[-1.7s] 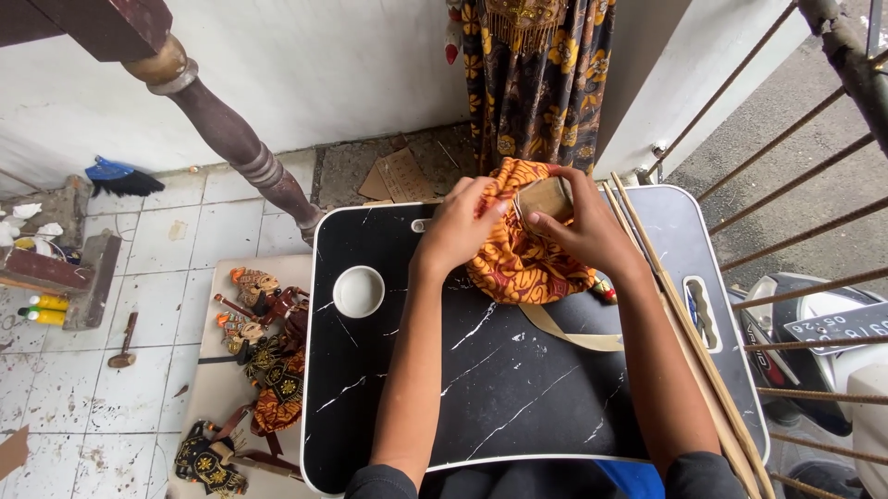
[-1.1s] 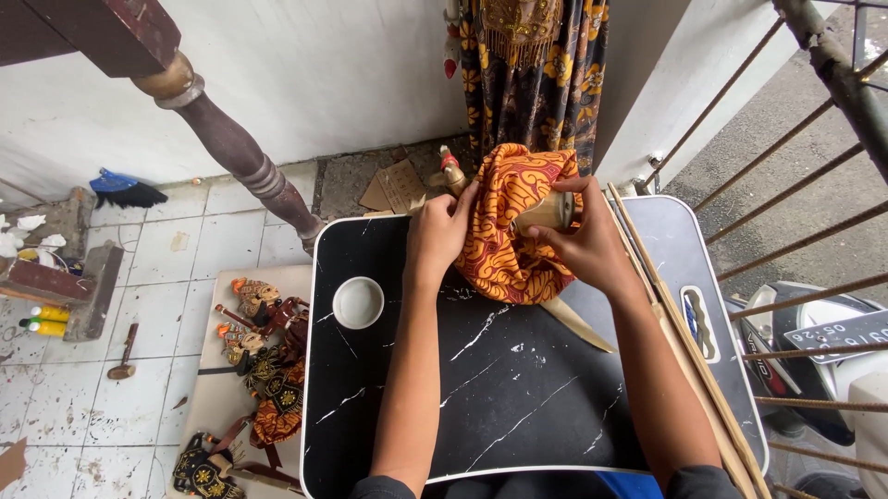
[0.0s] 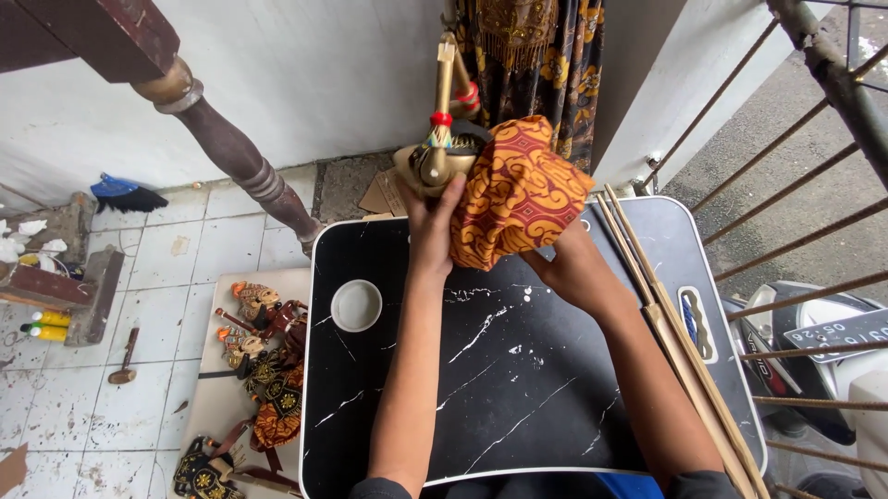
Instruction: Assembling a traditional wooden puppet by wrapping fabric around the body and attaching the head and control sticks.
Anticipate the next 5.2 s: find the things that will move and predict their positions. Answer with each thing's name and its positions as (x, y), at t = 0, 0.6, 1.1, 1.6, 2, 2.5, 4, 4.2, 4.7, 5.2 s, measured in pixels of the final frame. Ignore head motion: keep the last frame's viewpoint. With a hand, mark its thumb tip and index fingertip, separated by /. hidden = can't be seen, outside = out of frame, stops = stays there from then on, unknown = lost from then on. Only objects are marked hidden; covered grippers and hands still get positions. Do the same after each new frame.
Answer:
puppet body in orange batik cloth: (499, 187) (494, 200) (494, 213) (485, 228) (482, 239) (517, 242) (515, 266) stops
left hand: (473, 170)/(408, 152) (502, 203)/(441, 143) (510, 223)/(453, 154) (446, 219)/(434, 182) (441, 236)/(439, 229) (480, 210)/(460, 167) (501, 261)/(483, 243) (482, 273)/(483, 227) (461, 269)/(480, 218) (502, 304)/(506, 216)
right hand: (521, 253)/(514, 223) (546, 250)/(541, 233) (526, 235)/(524, 182) (549, 266)/(530, 188) (532, 245)/(518, 219) (595, 238)/(562, 210) (571, 265)/(550, 227) (565, 264)/(547, 226) (563, 260)/(554, 226) (526, 279)/(537, 205)

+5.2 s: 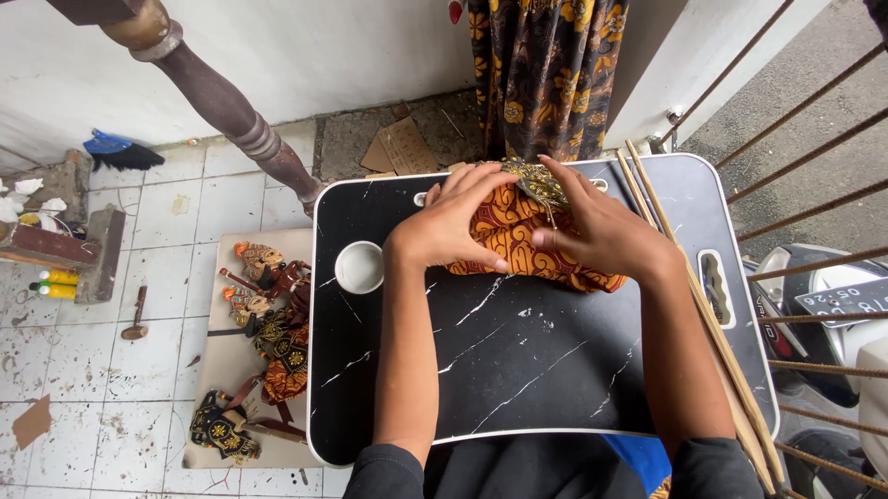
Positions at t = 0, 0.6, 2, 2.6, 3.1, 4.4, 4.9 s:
puppet body in orange batik cloth: (518, 229) (515, 224) (549, 257) stops
left hand: (505, 268)/(511, 173) (514, 262)/(511, 165) (509, 158)/(508, 124) (510, 132)/(519, 118) (581, 95)/(587, 117) outside unknown
right hand: (531, 241)/(545, 160) (547, 215)/(531, 175) (563, 164)/(541, 141) (609, 147)/(593, 124) (683, 121)/(669, 87) outside unknown

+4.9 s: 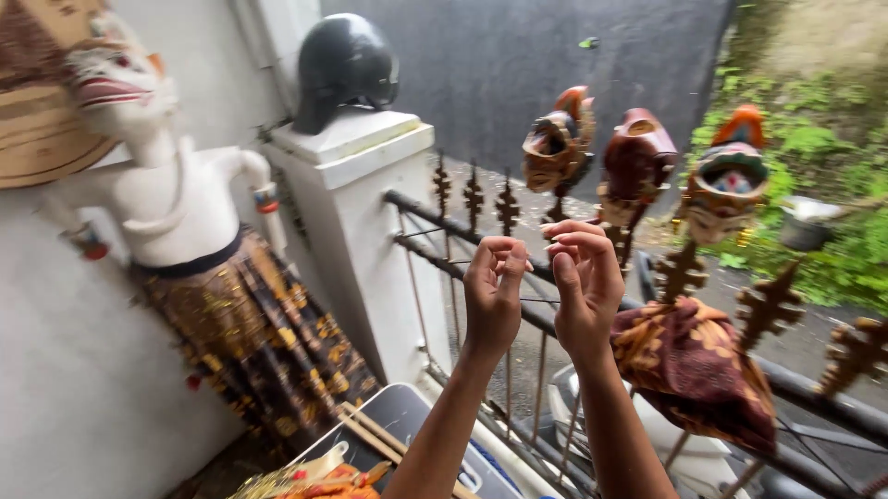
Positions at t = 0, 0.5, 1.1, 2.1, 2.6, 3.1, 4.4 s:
painted puppet head with orange crest: (726, 183) (726, 183) (725, 133) (695, 124) (486, 185) (252, 331) outside
left hand: (521, 245)/(527, 250) (700, 194)/(705, 173) (722, 171)/(688, 133) (685, 168)/(658, 111) (468, 237)/(445, 188) (241, 387)/(209, 348) outside
right hand: (560, 252)/(555, 240) (756, 187)/(765, 180) (758, 168)/(795, 125) (712, 174)/(769, 115) (498, 234)/(529, 182) (263, 376)/(278, 320) outside

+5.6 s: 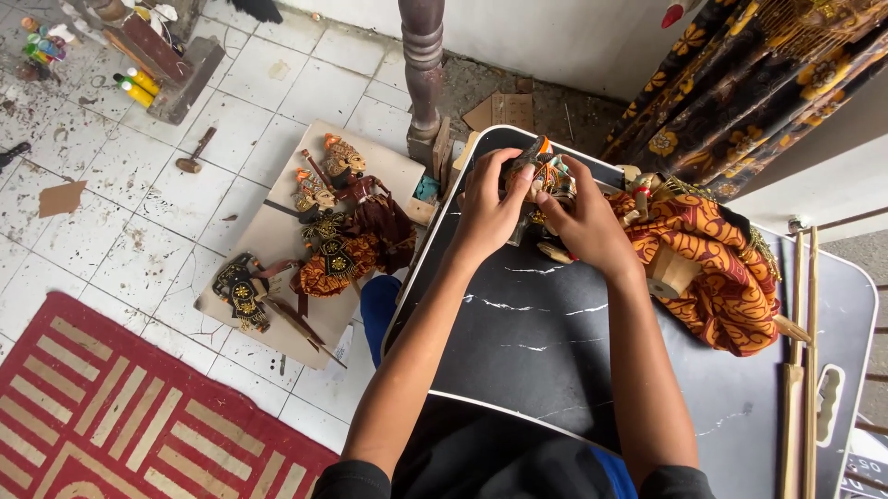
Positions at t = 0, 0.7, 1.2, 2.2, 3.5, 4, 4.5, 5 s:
puppet body in orange batik cloth: (697, 261) (697, 261) (697, 261) (697, 261) (697, 261) (663, 254) (664, 247) (658, 248)
long thin bamboo control stick: (812, 381) (812, 381) (812, 381) (812, 381) (718, 298) (710, 299) stops
left hand: (530, 167)/(520, 150) (556, 159)/(552, 142) outside (868, 282)/(870, 275) (754, 217)/(768, 162) (677, 242)/(678, 178) (678, 232)/(660, 176) (670, 208)/(661, 170)
right hand: (530, 198)/(559, 159) (598, 175)/(608, 137) outside (855, 316)/(872, 299) (757, 227)/(748, 215) (747, 226)/(740, 215) (745, 225)/(737, 213) (742, 217)/(734, 208)

